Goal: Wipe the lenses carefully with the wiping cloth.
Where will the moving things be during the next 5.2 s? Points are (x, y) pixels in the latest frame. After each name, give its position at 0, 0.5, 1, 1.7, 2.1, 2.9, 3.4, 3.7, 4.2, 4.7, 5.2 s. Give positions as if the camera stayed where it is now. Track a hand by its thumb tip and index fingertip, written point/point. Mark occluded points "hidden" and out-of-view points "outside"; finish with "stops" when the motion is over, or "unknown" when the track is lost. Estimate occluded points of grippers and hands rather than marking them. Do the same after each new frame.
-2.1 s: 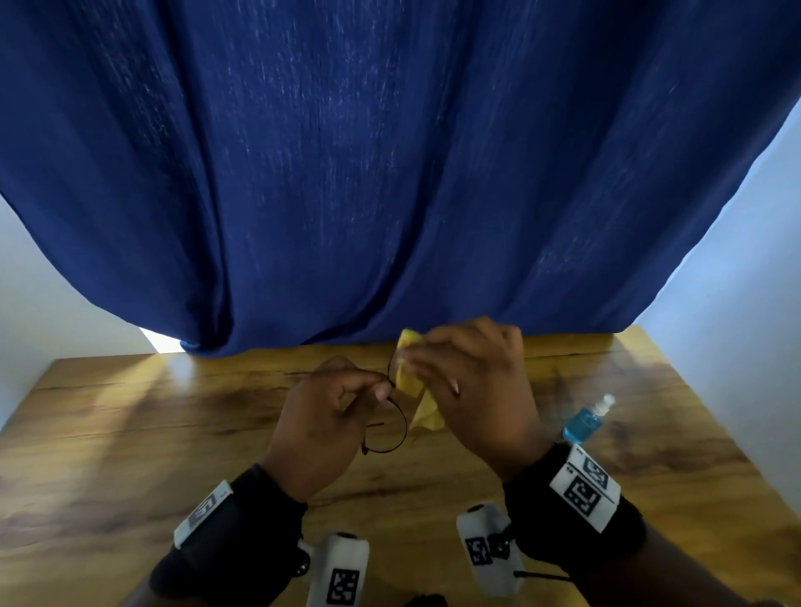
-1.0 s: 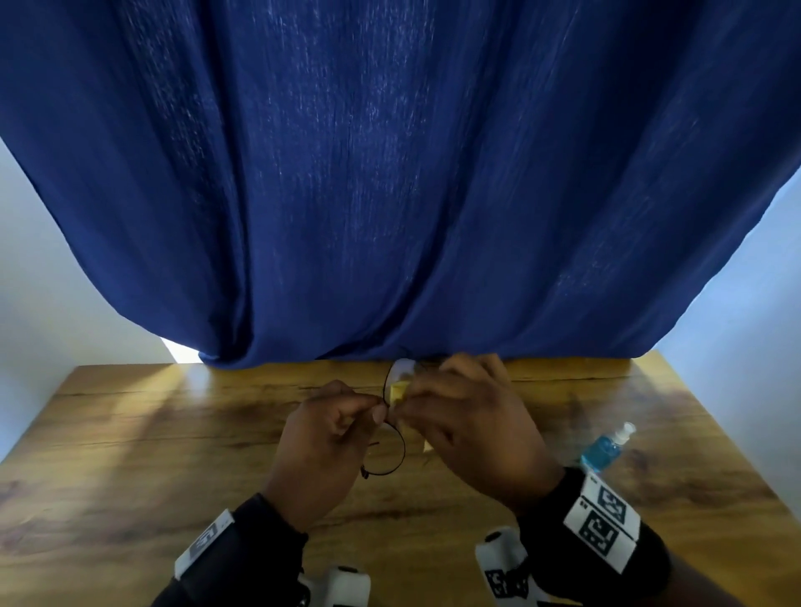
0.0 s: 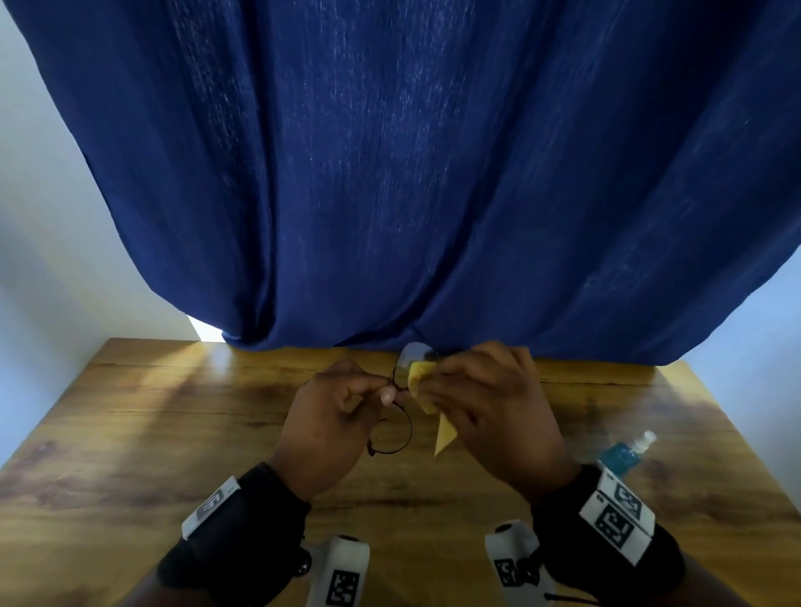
thin-framed eyeglasses: (399, 397) (408, 409) (410, 416) (387, 414) (397, 412) (423, 400) (418, 396) (420, 402) (419, 404) (416, 405) (408, 389)
yellow wiping cloth: (428, 392) (436, 386) (429, 397) (407, 397) (434, 391) (458, 374) (445, 371) (451, 376) (450, 373) (462, 391) (450, 379)
left hand: (393, 390)/(408, 393) (401, 401)/(416, 407) (405, 407)/(421, 417) (384, 403)/(401, 407) (390, 407)/(405, 410) (414, 395)/(430, 396) (413, 393)/(430, 393) (417, 394)/(428, 399) (413, 398)/(427, 399) (408, 399)/(422, 401) (399, 384)/(416, 385)
right hand: (433, 392)/(417, 382) (431, 377)/(423, 369) (430, 395)/(419, 388) (409, 393)/(395, 387) (431, 364)/(420, 357) (454, 354)/(446, 349) (439, 353)/(437, 344) (448, 361)/(439, 351) (449, 372)/(441, 361) (463, 377)/(458, 367) (445, 377)/(445, 369)

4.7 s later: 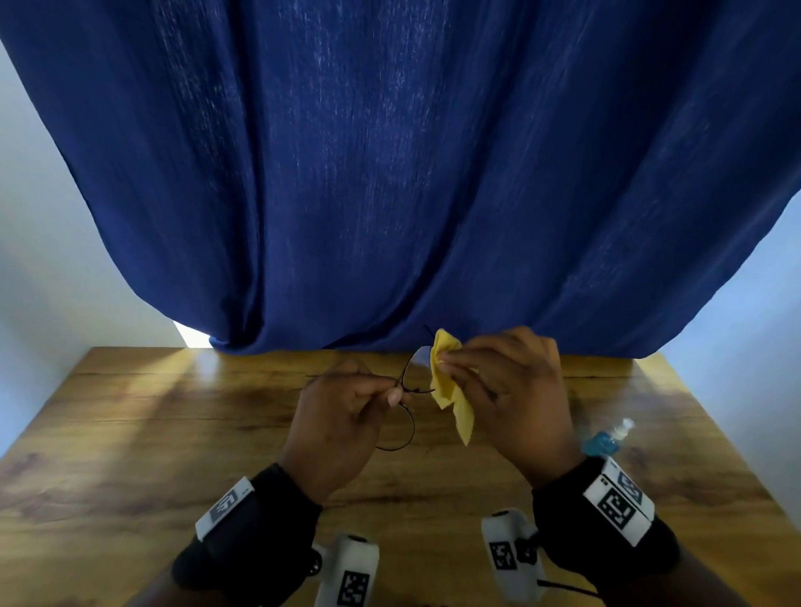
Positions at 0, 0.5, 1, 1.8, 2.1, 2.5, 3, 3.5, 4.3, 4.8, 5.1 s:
thin-framed eyeglasses: (405, 397) (398, 381) (386, 385) (438, 384) (422, 370) (390, 360) (338, 355) (356, 361) (373, 359) (366, 354) (365, 348)
yellow wiping cloth: (449, 382) (437, 371) (414, 385) (456, 370) (484, 384) (420, 404) (383, 422) (393, 396) (420, 398) (389, 367) (384, 378)
left hand: (398, 391)/(412, 392) (389, 377)/(406, 377) (380, 384)/(396, 385) (429, 380)/(447, 381) (417, 375)/(423, 366) (384, 363)/(393, 357) (329, 357)/(341, 355) (349, 362)/(365, 357) (366, 366)/(378, 356) (359, 358)/(373, 353) (360, 355)/(373, 349)
right hand: (450, 368)/(445, 359) (433, 369)/(432, 362) (413, 371)/(410, 368) (458, 378)/(449, 376) (489, 377)/(479, 368) (419, 420)/(411, 411) (374, 412)/(367, 404) (392, 385)/(385, 375) (417, 376)/(403, 367) (390, 373)/(378, 371) (389, 389)/(380, 385)

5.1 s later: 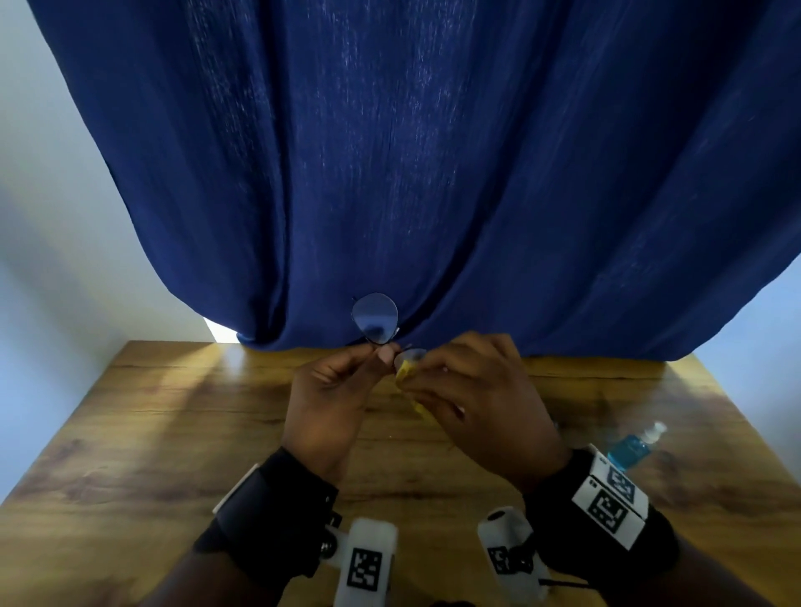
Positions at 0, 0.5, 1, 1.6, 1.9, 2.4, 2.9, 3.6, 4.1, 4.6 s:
thin-framed eyeglasses: (392, 347) (397, 361) (373, 353) (382, 355) (383, 351) (406, 366) (416, 373) (394, 354) (419, 377) (409, 354)
yellow wiping cloth: (411, 377) (444, 391) (386, 374) (419, 379) (422, 361) (459, 407) (463, 428) (445, 438) (449, 419) (419, 383)
left hand: (386, 353)/(399, 348) (387, 365)/(400, 358) (367, 364)/(379, 356) (372, 361)/(387, 356) (371, 356)/(385, 348) (393, 366)/(407, 364) (404, 371)/(416, 368) (380, 359)/(392, 349) (406, 377)/(421, 369) (398, 366)/(415, 360)
right hand: (415, 388)/(406, 383) (438, 369)/(427, 361) (391, 394)/(384, 386) (424, 367)/(408, 361) (435, 381)/(423, 380) (464, 377)/(455, 368) (460, 396)/(461, 380) (442, 401)/(448, 388) (441, 385)/(446, 378) (429, 417)/(410, 412)

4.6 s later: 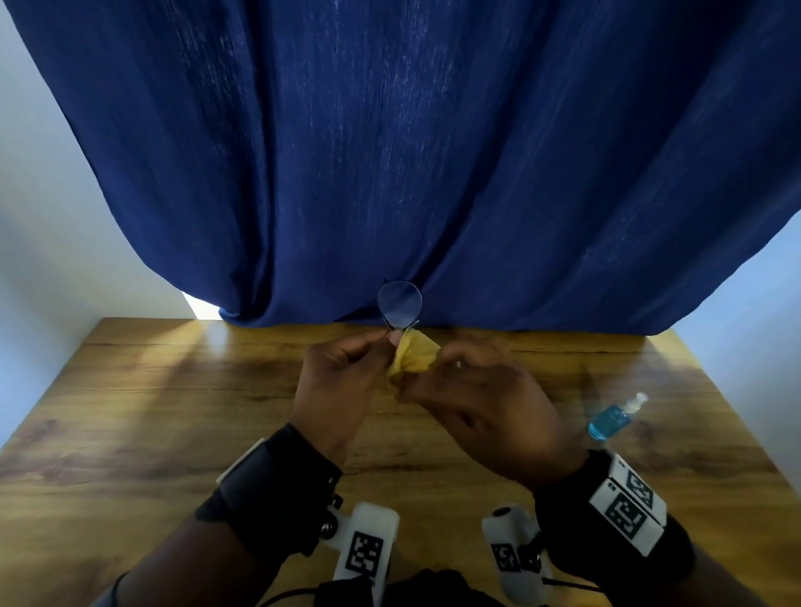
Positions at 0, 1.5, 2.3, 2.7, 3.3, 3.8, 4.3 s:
thin-framed eyeglasses: (403, 325) (432, 379) (436, 384) (432, 367) (408, 365) (418, 367) (398, 378)
yellow wiping cloth: (414, 354) (454, 371) (454, 382) (455, 366) (428, 369) (446, 352) (403, 334)
left hand: (392, 338)/(409, 331) (427, 369)/(440, 374) (432, 378)/(444, 383) (428, 364)/(439, 370) (402, 361)/(417, 366) (411, 363)/(420, 360) (398, 367)/(405, 369)
right hand: (424, 389)/(405, 383) (442, 362)/(432, 346) (447, 352)/(449, 351) (455, 326)/(458, 330) (417, 336)/(421, 339) (474, 322)/(475, 322) (403, 358)/(399, 352)

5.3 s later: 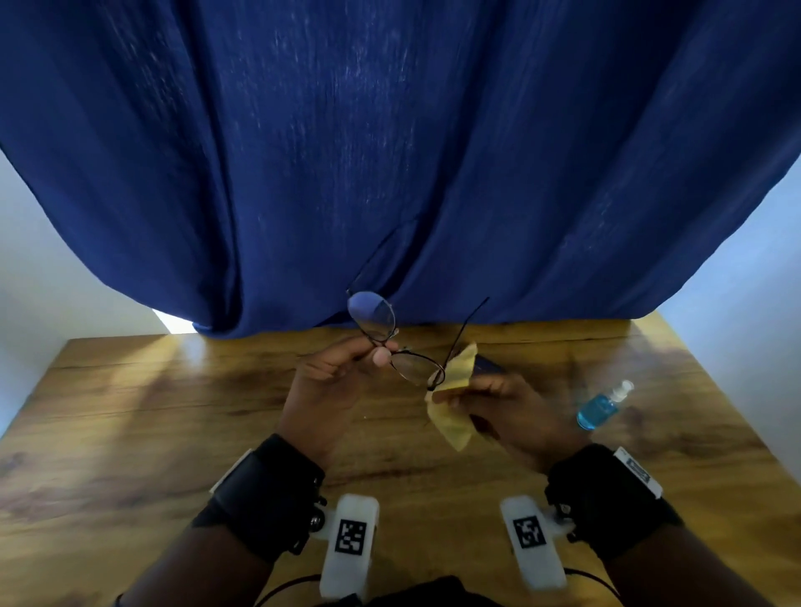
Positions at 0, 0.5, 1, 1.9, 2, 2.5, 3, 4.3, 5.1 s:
thin-framed eyeglasses: (393, 349) (406, 368) (410, 404) (393, 398) (394, 395) (394, 396) (387, 410) stops
yellow wiping cloth: (453, 397) (457, 370) (420, 368) (497, 337) (513, 322) (502, 343) (421, 372) (399, 361) (410, 398)
left hand: (383, 358)/(393, 347) (373, 369)/(381, 347) (403, 398)/(409, 394) (382, 390)/(393, 395) (381, 386)/(394, 390) (381, 390)/(394, 393) (378, 400)/(394, 406) (384, 395)/(397, 408) (379, 400)/(393, 407)
right hand: (452, 401)/(435, 398) (457, 333)/(448, 338) (435, 339)/(425, 331) (535, 343)/(538, 313) (551, 333)/(549, 311) (502, 326)/(499, 280) (443, 393)/(414, 375) (424, 403)/(376, 377) (404, 389)/(397, 381)

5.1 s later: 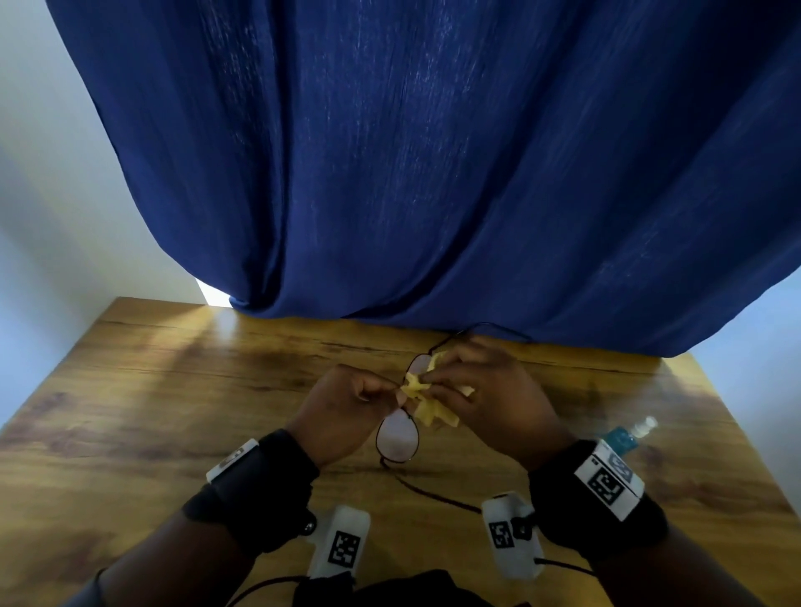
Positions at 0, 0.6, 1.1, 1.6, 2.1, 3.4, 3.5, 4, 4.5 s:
thin-framed eyeglasses: (403, 405) (385, 403) (324, 415) (312, 398) (324, 395) (381, 387) (372, 385) (367, 378) (403, 398)
yellow wiping cloth: (432, 395) (383, 377) (342, 383) (333, 372) (347, 381) (420, 341) (391, 347) (395, 353) (428, 357)
left hand: (401, 393)/(414, 402) (379, 393)/(391, 405) (317, 405)/(327, 416) (308, 389)/(321, 400) (317, 385)/(328, 402) (369, 377)/(385, 385) (362, 375)/(378, 383) (358, 369)/(375, 374) (397, 393)/(405, 397)
right hand: (428, 385)/(421, 378) (392, 379)/(387, 377) (349, 391)/(335, 386) (342, 389)/(326, 381) (370, 393)/(338, 384) (429, 368)/(392, 346) (415, 384)/(372, 357) (398, 379)/(385, 356) (424, 363)/(424, 362)

